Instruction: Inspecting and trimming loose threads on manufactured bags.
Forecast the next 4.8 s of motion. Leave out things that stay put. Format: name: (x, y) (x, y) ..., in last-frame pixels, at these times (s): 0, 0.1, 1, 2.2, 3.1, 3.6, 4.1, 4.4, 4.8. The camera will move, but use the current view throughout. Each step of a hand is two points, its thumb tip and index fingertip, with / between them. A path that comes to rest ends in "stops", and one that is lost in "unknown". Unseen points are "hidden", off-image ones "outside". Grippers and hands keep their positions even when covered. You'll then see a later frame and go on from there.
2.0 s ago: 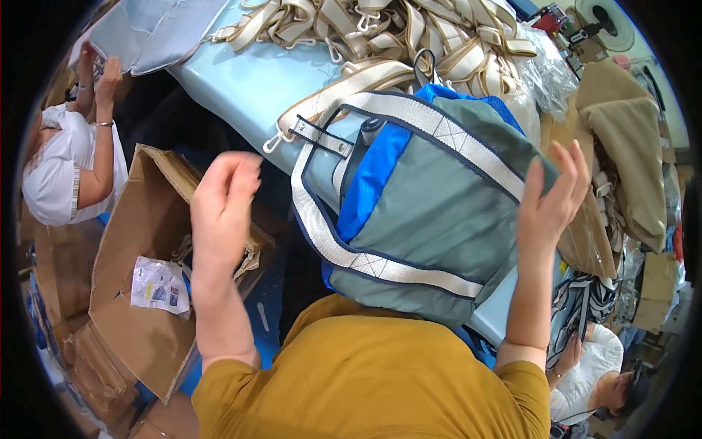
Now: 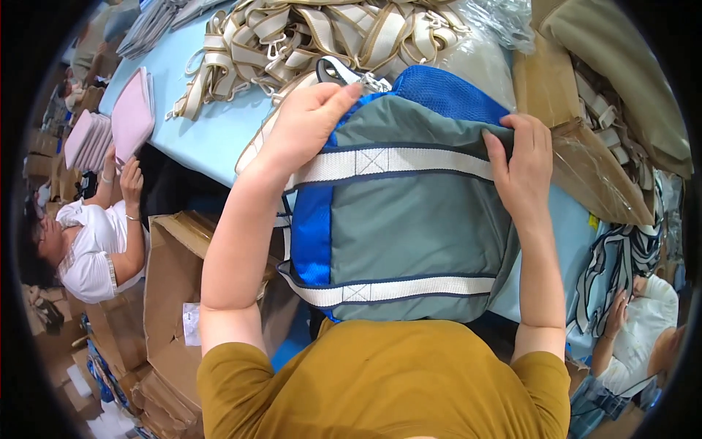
gray-green and blue bag with white straps: (400, 203) (403, 199) (431, 206) (386, 212) (382, 221) (373, 231) (366, 234) (366, 236) (306, 234)
left hand: (354, 90)/(354, 107) (337, 77)/(359, 98) (309, 61)/(307, 98) (378, 198)/(381, 208) (399, 114)/(414, 136) (366, 250)/(359, 272) (372, 264)/(354, 287) (359, 255)/(344, 271) (247, 234)/(246, 186)
right hand: (495, 138)/(510, 123) (496, 139)/(511, 133) (498, 122)/(474, 88) (489, 186)/(477, 204) (484, 187)/(475, 202) (497, 155)/(478, 150) (498, 164)/(484, 165) (498, 165)/(481, 176) (430, 137)/(399, 133)

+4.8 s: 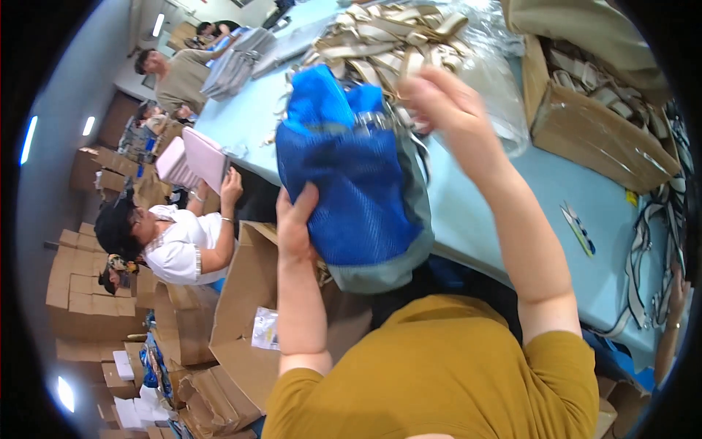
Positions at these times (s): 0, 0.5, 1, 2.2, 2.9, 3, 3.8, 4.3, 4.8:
gray-green and blue bag with white straps: (353, 184) (376, 192) (393, 206) (395, 210) (395, 206) (394, 209) (405, 202) (405, 199) (384, 196)
left hand: (316, 182)/(318, 162) (315, 201)/(310, 177) (414, 191)/(392, 169) (420, 214)/(409, 197) (398, 189)/(389, 188) (397, 186)/(388, 187) (341, 186)/(321, 196) (405, 243)/(384, 237) (361, 203)/(357, 200)
right hand: (401, 103)/(398, 112) (452, 155)/(447, 168) (457, 203)/(458, 208) (451, 173)/(440, 192) (433, 195)/(433, 213) (433, 190)/(434, 215) (434, 102)/(412, 106) (435, 97)/(419, 100) (425, 104)/(397, 113)

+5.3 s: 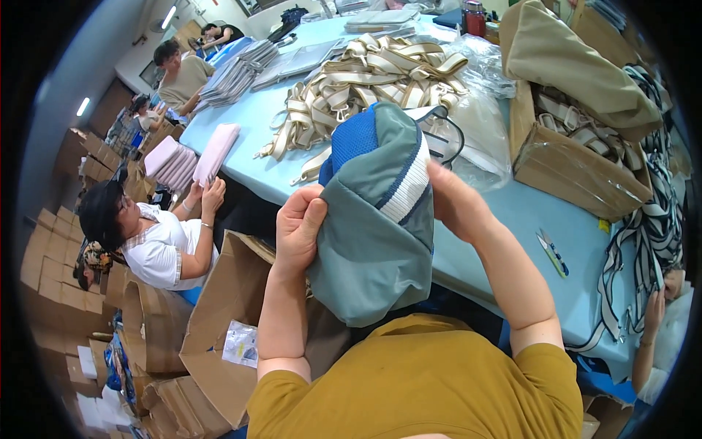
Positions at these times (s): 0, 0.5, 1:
gray-green and blue bag with white straps: (371, 214) (345, 196) (313, 196)
left hand: (318, 202)/(330, 198) (230, 242)/(235, 218) (269, 240)/(284, 217)
right hand: (426, 163)/(394, 162) (394, 106)/(373, 108) (302, 235)/(317, 197)

